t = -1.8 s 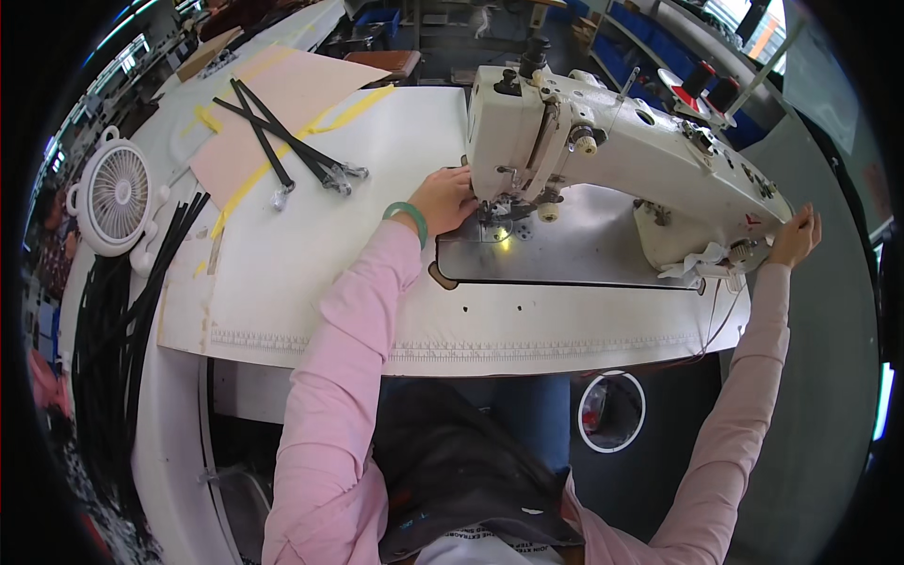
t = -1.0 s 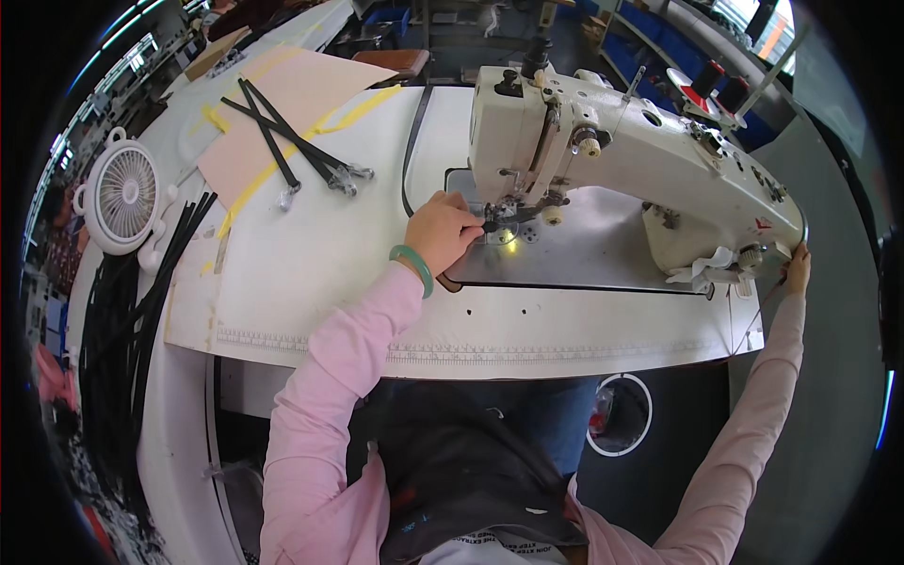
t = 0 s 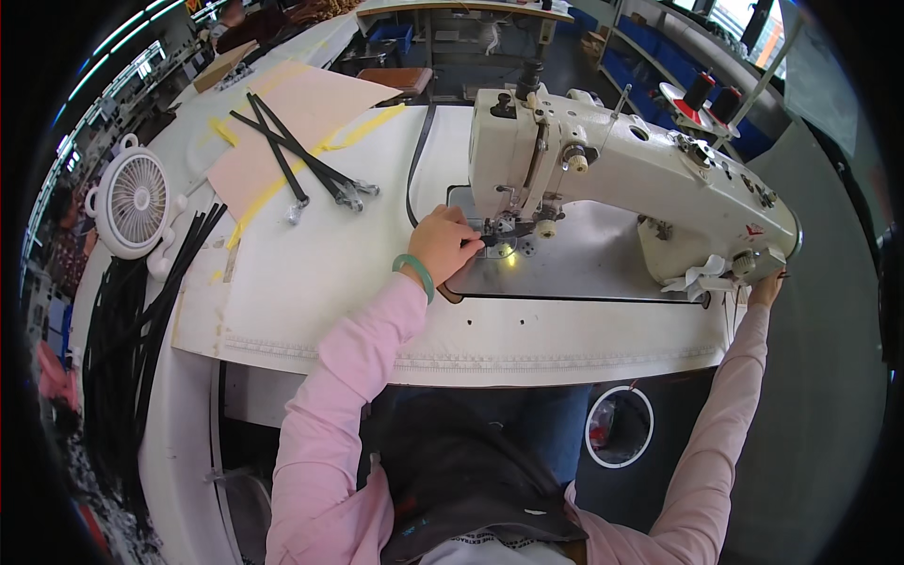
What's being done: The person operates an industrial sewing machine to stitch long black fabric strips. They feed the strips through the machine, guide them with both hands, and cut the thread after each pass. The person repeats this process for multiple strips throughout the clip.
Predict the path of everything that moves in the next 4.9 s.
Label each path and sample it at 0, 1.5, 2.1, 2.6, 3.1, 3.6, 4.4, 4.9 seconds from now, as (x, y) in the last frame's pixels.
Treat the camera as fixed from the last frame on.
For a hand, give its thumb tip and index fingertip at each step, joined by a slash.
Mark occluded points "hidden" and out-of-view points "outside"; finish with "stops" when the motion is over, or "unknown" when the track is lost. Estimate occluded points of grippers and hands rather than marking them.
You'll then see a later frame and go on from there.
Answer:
black strap with metal clasp: (415, 167) (410, 168) (417, 168) (423, 213) (441, 281) (458, 397) (503, 336) (500, 318)
small metal thread snips: hidden hidden hidden hidden (567, 345) (515, 353) (518, 376) (516, 372)
left hand: (479, 245)/(477, 240) (477, 238)/(474, 234) (476, 246)/(465, 239) (494, 297)/(493, 294) (491, 333)/(490, 330) (504, 440)/(498, 434) (491, 433)/(483, 422) (476, 312)/(485, 290)
right hand: (784, 263)/(775, 254) (806, 234)/(801, 239) (791, 262)/(783, 253) (784, 272)/(774, 268) (568, 338)/(559, 323) (516, 342)/(500, 331) (516, 362)/(510, 354) (512, 364)/(504, 354)

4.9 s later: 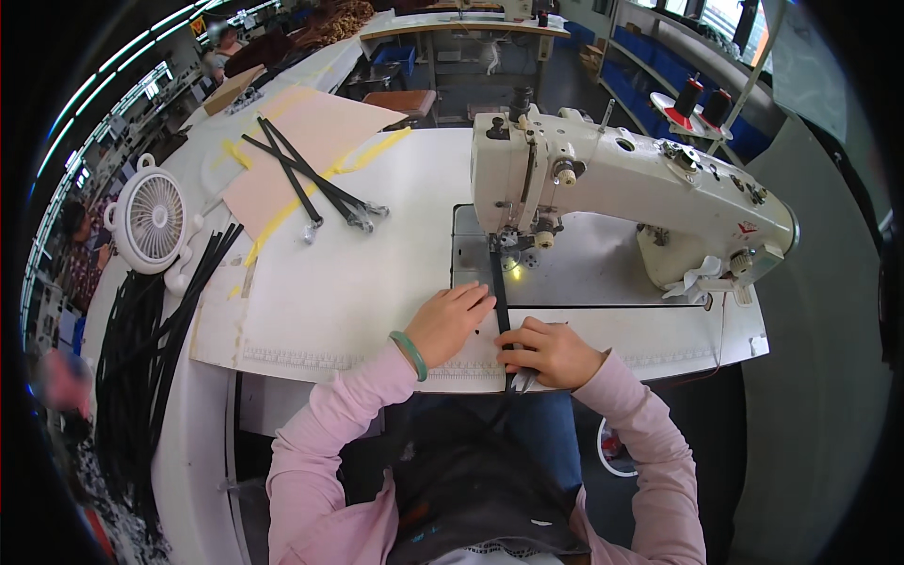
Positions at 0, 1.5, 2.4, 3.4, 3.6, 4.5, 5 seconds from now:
black strap with metal clasp: (504, 328) (504, 293) (502, 298) (502, 294) (500, 284) (498, 252) (494, 255)
small metal thread snips: (521, 379) (527, 376) (517, 379) (539, 364) (536, 349) (678, 299) hidden
left hand: (482, 323)/(489, 303) (499, 309)/(498, 279) (491, 312)/(490, 279) (495, 324)/(495, 279) (492, 310)/(494, 281) (500, 287)/(501, 271) (486, 284)/(494, 271)
right hand: (518, 371)/(509, 361) (518, 366)/(507, 356) (511, 371)/(503, 357) (540, 360)/(511, 344) (540, 348)/(510, 327) (672, 270)/(672, 252) (795, 222)/(791, 227)

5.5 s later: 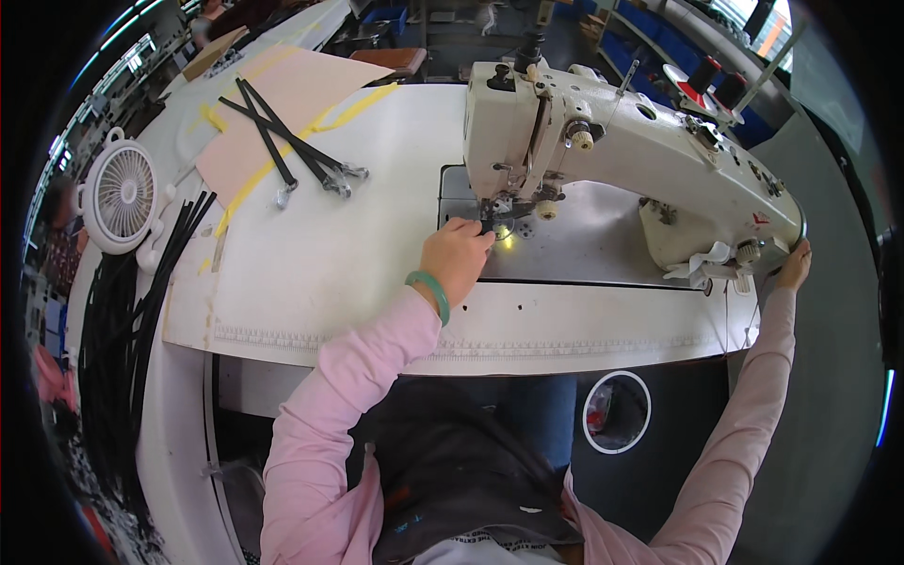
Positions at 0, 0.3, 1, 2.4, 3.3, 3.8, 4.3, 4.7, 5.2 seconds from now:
black strap with metal clasp: (487, 219) (489, 218) (488, 217) (490, 211) (487, 214) (479, 215) (434, 132) (452, 123) (452, 123)
black strap with metal clasp: (266, 138) (266, 138) (266, 138) (266, 138) (266, 138) (266, 138) (266, 138) (266, 138) (259, 177)
left hand: (481, 249)/(489, 240) (482, 246)/(489, 235) (484, 244)/(489, 234) (481, 238)/(486, 232) (478, 241)/(480, 238) (476, 241)/(480, 235) (434, 200)/(437, 194) (411, 184)/(420, 162) (346, 250)/(344, 248)
right hand: (806, 238)/(799, 236) (803, 230)/(796, 234) (802, 245)/(792, 242) (800, 249)/(790, 244) (800, 238)/(794, 237) (793, 253)/(784, 247) (800, 210)/(795, 216) (794, 253)/(787, 249) (640, 302)/(614, 294)

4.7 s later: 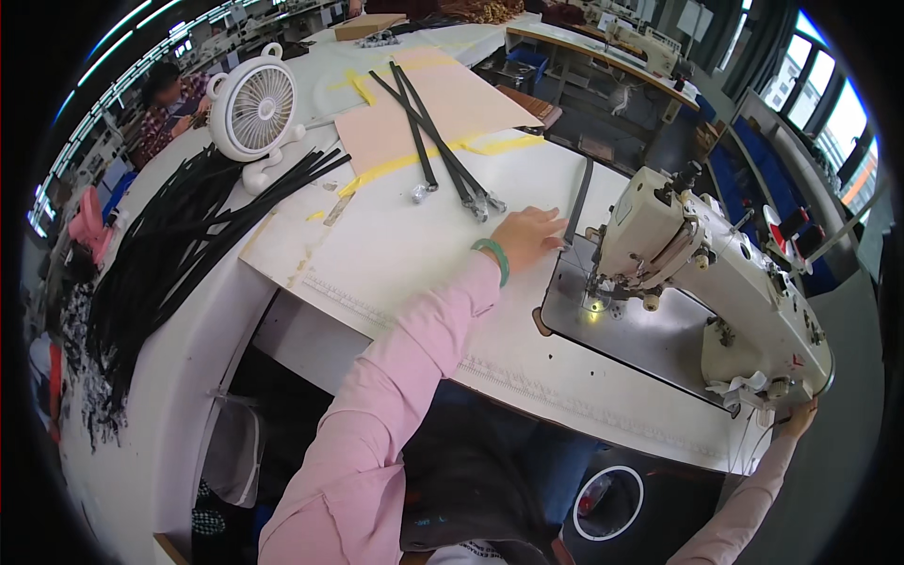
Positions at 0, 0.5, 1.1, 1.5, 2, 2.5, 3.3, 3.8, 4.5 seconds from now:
black strap with metal clasp: (417, 138) (420, 164) (537, 385) (555, 384) (565, 383) (567, 373) (571, 385) stops
left hand: (535, 232)/(550, 217) (464, 264)/(464, 262) (528, 252)/(522, 257) (546, 309)/(554, 275) (569, 311)/(578, 295) stops
right hand: (816, 401)/(812, 397) (687, 399)/(668, 387) (524, 487)/(519, 490) (519, 473)/(511, 477) (817, 419)/(820, 413) (836, 353)/(834, 357) (833, 378)/(827, 384) (834, 378)/(831, 380) (828, 389)/(822, 386)

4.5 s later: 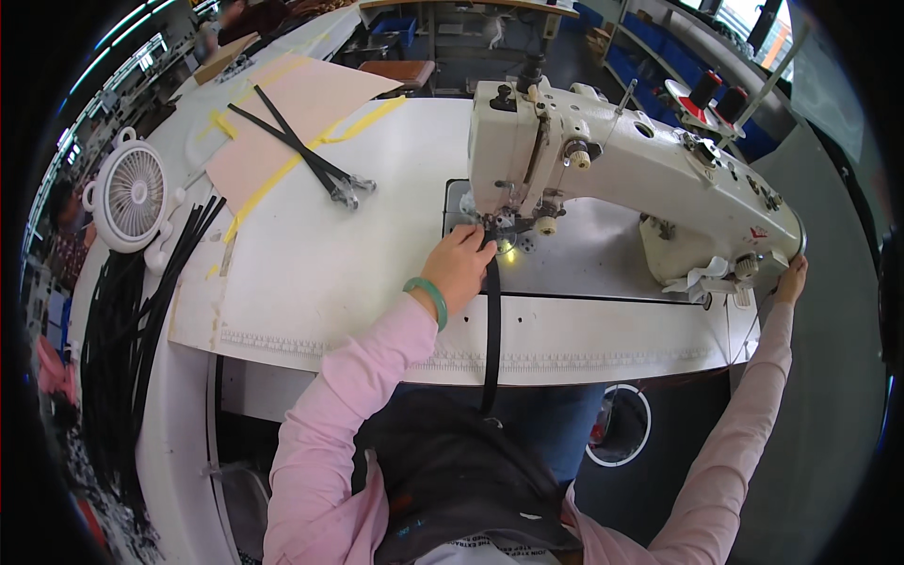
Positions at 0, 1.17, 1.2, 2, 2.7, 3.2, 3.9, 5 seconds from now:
small metal thread snips: hidden hidden hidden hidden hidden hidden (519, 368) (502, 280)
left hand: (476, 269)/(486, 244) (467, 264)/(480, 247) (466, 265)/(478, 247) (473, 263)/(482, 248) (479, 261)/(491, 246) (474, 273)/(485, 262) (465, 265)/(479, 256) (436, 286)/(442, 254)
right hand: (799, 246)/(791, 244) (795, 212)/(792, 216) (793, 214)/(791, 221) (792, 257)/(783, 250) (795, 264)/(791, 262) (658, 297)/(653, 297) (504, 359)/(494, 344) (508, 293)/(514, 273)

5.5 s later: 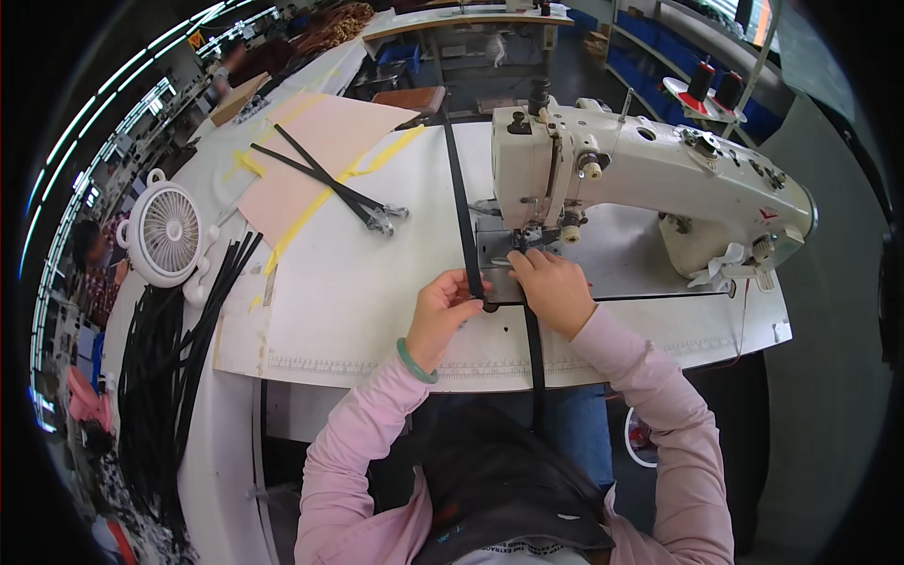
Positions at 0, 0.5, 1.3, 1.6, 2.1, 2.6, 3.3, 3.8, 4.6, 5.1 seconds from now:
black strap with metal clasp: (535, 346) (534, 321) (528, 315) (530, 322) (529, 314) (526, 312) (529, 321) (524, 313) (522, 296) (524, 278)
small metal thread snips: (504, 264) (548, 361) (547, 358) (542, 360) (544, 361) (539, 362) (556, 339) (733, 184) (732, 190) (636, 336)
left hand: (479, 305)/(481, 278) (451, 295)/(450, 262) (137, 485)/(142, 467) (270, 348)/(270, 325) (512, 288)/(519, 271) (512, 302)/(518, 269) (514, 303)/(519, 269) (515, 308)/(516, 270) (521, 328)/(521, 268) (527, 324)/(521, 269)
right hand: (517, 280)/(514, 265) (541, 351)/(536, 339) (542, 347)/(533, 337) (543, 348)/(533, 339) (544, 354)/(532, 342) (543, 356)/(531, 346) (557, 323)/(556, 311) (726, 189)/(732, 158) (725, 192)/(733, 168) (629, 315)/(629, 306)

